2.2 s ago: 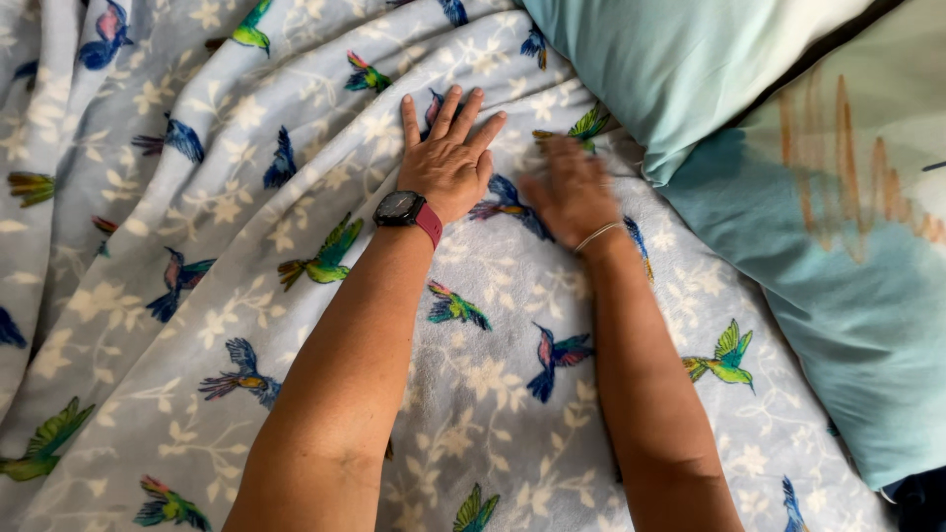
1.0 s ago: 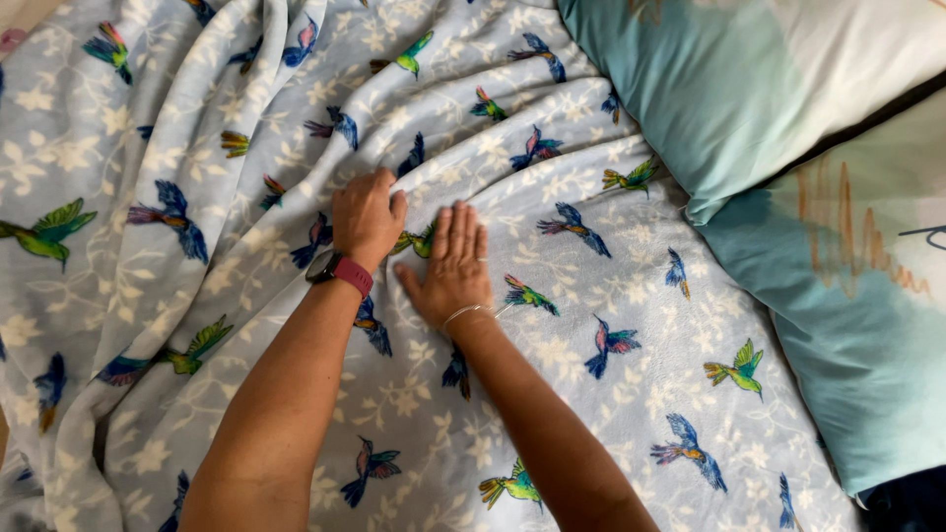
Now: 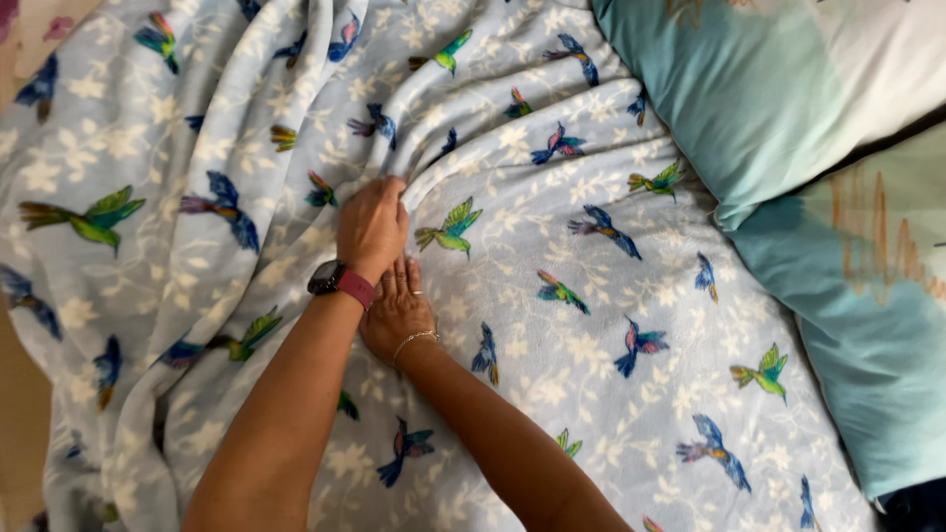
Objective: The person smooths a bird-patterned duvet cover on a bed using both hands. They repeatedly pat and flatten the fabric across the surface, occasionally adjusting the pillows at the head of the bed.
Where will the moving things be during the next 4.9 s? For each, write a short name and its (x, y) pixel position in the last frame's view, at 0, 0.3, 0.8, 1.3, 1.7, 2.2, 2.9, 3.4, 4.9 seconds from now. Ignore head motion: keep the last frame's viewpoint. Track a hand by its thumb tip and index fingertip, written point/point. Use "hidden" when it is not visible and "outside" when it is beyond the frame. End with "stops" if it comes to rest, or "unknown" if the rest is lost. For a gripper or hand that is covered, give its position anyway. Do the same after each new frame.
light blue hummingbird-patterned duvet cover: (414, 288) (423, 302) (419, 316) (416, 324) (407, 338) (408, 363) (412, 376) (410, 396) (431, 337)
left hand: (405, 205)/(405, 192) (501, 280)/(513, 228) (534, 313)/(529, 266) (401, 339)/(387, 289) (304, 389)/(302, 344) (411, 417)/(401, 366) (299, 444)/(276, 394) (515, 494)/(524, 435) outside
right hand: (360, 315)/(375, 271) (430, 369)/(441, 325) (562, 318)/(603, 273) (399, 358)/(403, 307) (305, 433)/(303, 376) (477, 395)/(503, 337) outside/(340, 518) (544, 449)/(575, 398) (781, 457)/(827, 459)

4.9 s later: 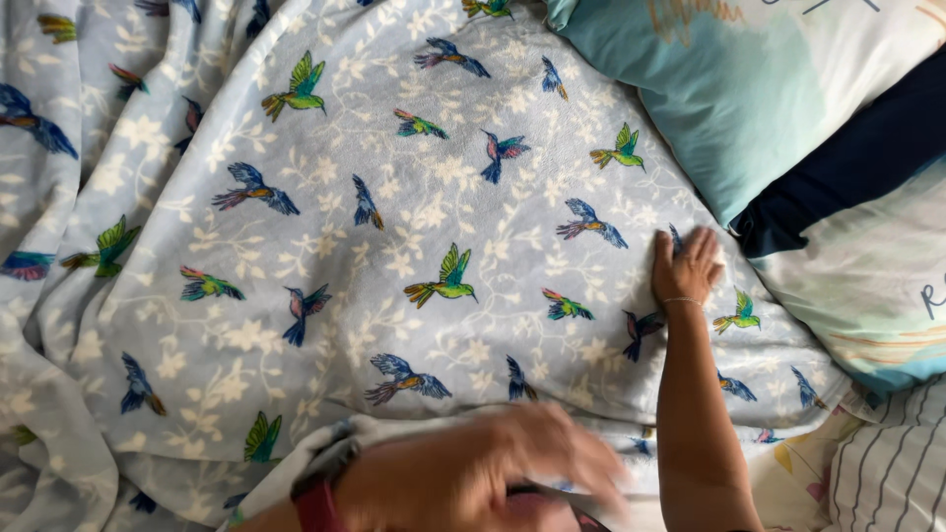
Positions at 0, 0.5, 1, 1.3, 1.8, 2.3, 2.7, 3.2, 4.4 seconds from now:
light blue hummingbird-patterned duvet cover: (325, 229) (322, 216) (329, 215) (336, 217) (336, 196) (344, 194) (340, 197) (329, 201) (295, 201)
right hand: (656, 230)/(697, 222) (542, 132)/(584, 103) (700, 233)/(725, 240) (673, 278)/(725, 269) (504, 165)/(544, 129) (626, 148)/(657, 139) (640, 181)/(677, 177) (648, 153)/(674, 169) (450, 166)/(483, 125)

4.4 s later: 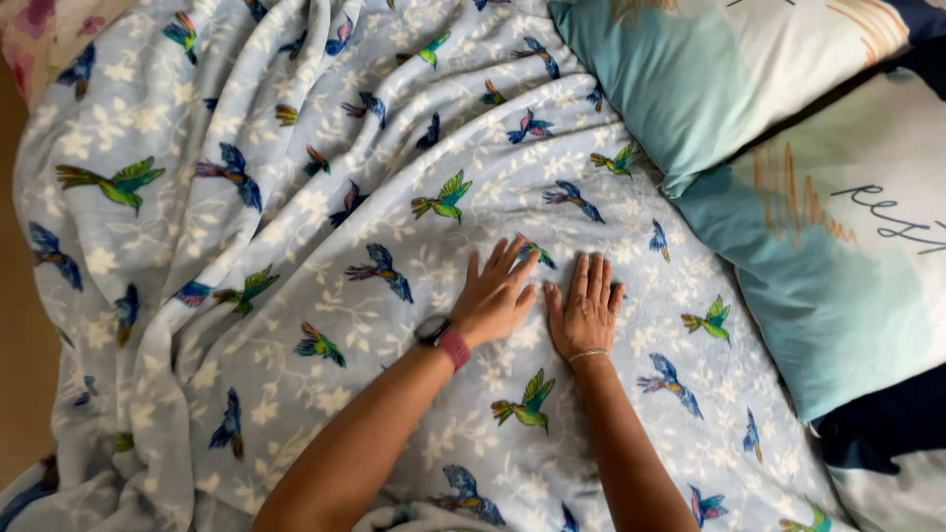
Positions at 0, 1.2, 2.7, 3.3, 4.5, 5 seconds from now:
light blue hummingbird-patterned duvet cover: (406, 281) (412, 298) (409, 338) (434, 336) (450, 317) (450, 310)
left hand: (530, 287)/(536, 252) (403, 297)/(387, 257) (434, 387)/(434, 345) (393, 374)/(377, 329) outside outside
right hand: (546, 285)/(583, 257) (532, 287)/(572, 251) (423, 507)/(426, 445) (649, 476)/(705, 461) (737, 476)/(779, 474) outside

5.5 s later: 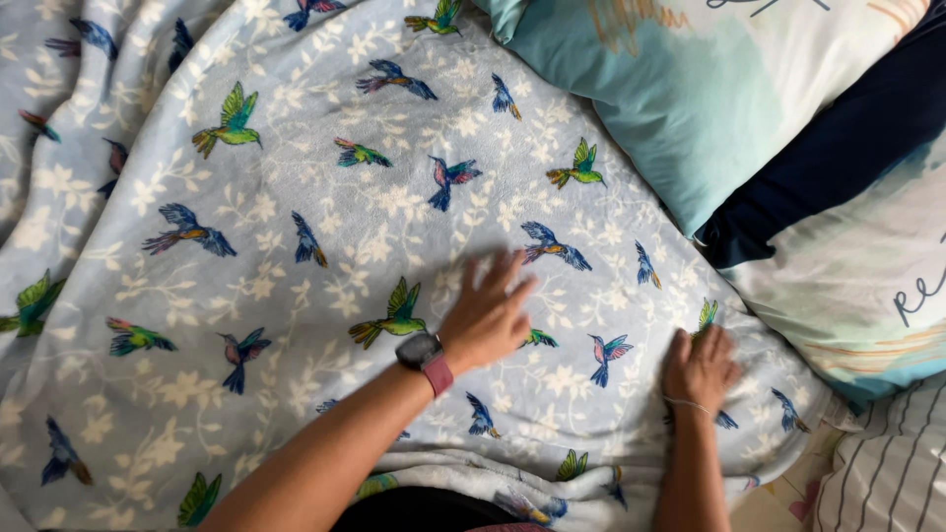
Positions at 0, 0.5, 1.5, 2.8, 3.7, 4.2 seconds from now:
light blue hummingbird-patterned duvet cover: (296, 251) (288, 247) (279, 245) (258, 232) (246, 240) (237, 239)
left hand: (523, 316)/(532, 279) (501, 277)/(504, 227) (481, 315)/(486, 264) (347, 149)/(324, 111) (232, 255)/(194, 214) (340, 178)/(322, 134)
right hand: (676, 324)/(715, 321) (501, 191)/(538, 156) (597, 290)/(642, 270) (461, 59)/(500, 69) (299, 270)/(299, 196) (482, 188)/(539, 155)

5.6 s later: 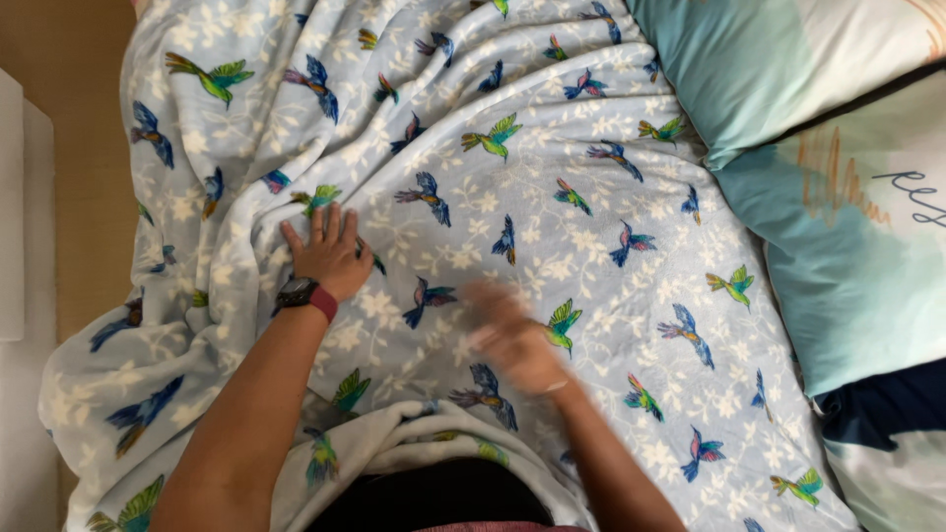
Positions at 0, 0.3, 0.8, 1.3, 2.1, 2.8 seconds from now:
light blue hummingbird-patterned duvet cover: (443, 244) (456, 243) (458, 242) (443, 250) (437, 191) (437, 171)
left hand: (370, 248)/(354, 209) (550, 281)/(556, 232) (531, 381)/(565, 348) (492, 361)/(504, 310) (355, 127)/(312, 91) (311, 36)/outside
right hand: (474, 335)/(474, 290) (506, 350)/(516, 310) (707, 274)/(749, 266) (519, 297)/(548, 248) (477, 227)/(519, 183) (463, 221)/(502, 177)

